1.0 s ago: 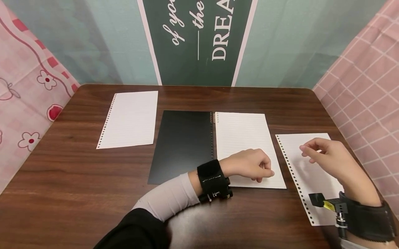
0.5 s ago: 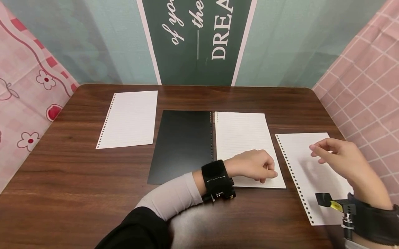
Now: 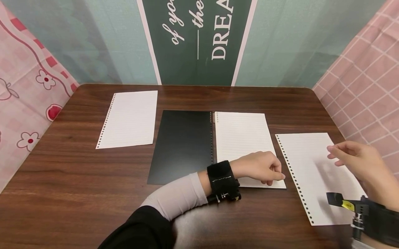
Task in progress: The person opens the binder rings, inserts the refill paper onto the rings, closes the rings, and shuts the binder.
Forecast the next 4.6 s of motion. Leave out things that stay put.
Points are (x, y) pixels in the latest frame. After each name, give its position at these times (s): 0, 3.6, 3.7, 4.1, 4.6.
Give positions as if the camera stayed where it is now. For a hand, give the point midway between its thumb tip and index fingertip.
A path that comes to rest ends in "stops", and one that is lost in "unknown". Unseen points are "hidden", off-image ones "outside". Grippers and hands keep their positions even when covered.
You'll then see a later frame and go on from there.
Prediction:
white punched refill sheet: (317, 176) (326, 169) (327, 167) (329, 160) (329, 156)
left hand: (286, 181) (292, 144) (291, 140) (283, 134) (284, 133)
right hand: (335, 151) (370, 155) (372, 153) (378, 147) (374, 139)

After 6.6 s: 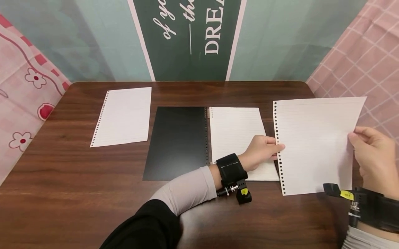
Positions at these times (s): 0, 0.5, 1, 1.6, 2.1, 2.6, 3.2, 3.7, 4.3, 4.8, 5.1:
white punched refill sheet: (316, 146) (309, 142) (299, 138) (290, 136) (283, 135) (274, 135) (267, 135) (255, 136) (245, 135) stops
left hand: (291, 149) (288, 145) (278, 139) (269, 135) (261, 131) (253, 129) (246, 130) (235, 131) (223, 134) stops
right hand: (358, 133) (350, 130) (338, 127) (327, 125) (319, 123) (309, 123) (300, 124) (288, 122) (277, 121) stops

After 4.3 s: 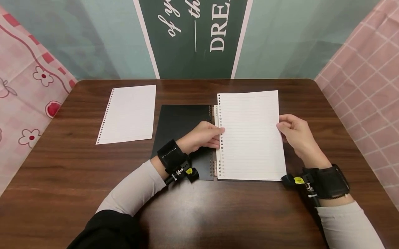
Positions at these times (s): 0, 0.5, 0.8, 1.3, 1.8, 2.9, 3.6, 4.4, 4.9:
left hand: (228, 133) (229, 132) (227, 132) (226, 133) (226, 134) (227, 134) (223, 137) (220, 139) (227, 165)
right hand: (283, 121) (284, 120) (282, 120) (280, 122) (278, 124) (255, 131) (251, 140) (253, 140) (255, 140)

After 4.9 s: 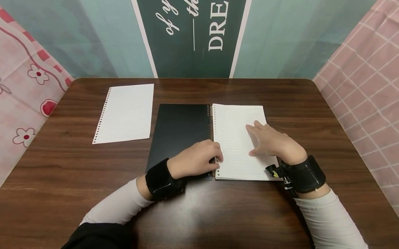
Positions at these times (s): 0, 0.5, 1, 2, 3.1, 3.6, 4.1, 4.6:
left hand: (225, 166) (223, 173) (223, 175) (222, 109) (221, 112) (221, 118) (219, 123) (218, 121)
right hand: (253, 140) (254, 139) (253, 142) (253, 142) (255, 141) (256, 141) (255, 139) (256, 129)

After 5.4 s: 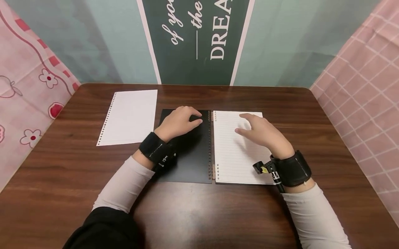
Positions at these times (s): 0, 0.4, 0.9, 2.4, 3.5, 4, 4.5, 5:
left hand: (205, 118) (192, 115) (177, 114) (124, 102) (115, 113) stops
right hand: (243, 122) (233, 120) (222, 119) (193, 118) (177, 116) (171, 114) (167, 113) (162, 116)

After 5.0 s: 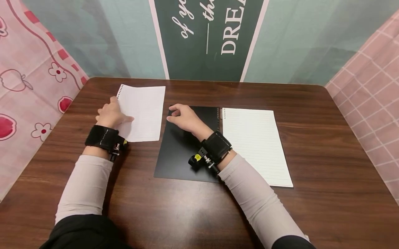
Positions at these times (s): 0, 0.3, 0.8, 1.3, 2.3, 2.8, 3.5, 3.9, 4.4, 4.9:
white punched refill sheet: (138, 113) (137, 113) (139, 115) (137, 112) (137, 102) (141, 101) (150, 102) (155, 103) (161, 109) (169, 109)
left hand: (123, 108) (120, 109) (114, 111) (112, 107) (109, 98) (114, 98) (125, 98) (130, 98) (137, 99) (145, 105)
right hand: (171, 113) (172, 111) (175, 110) (177, 110) (174, 110) (177, 107) (174, 110) (180, 111) (187, 110) (195, 108)

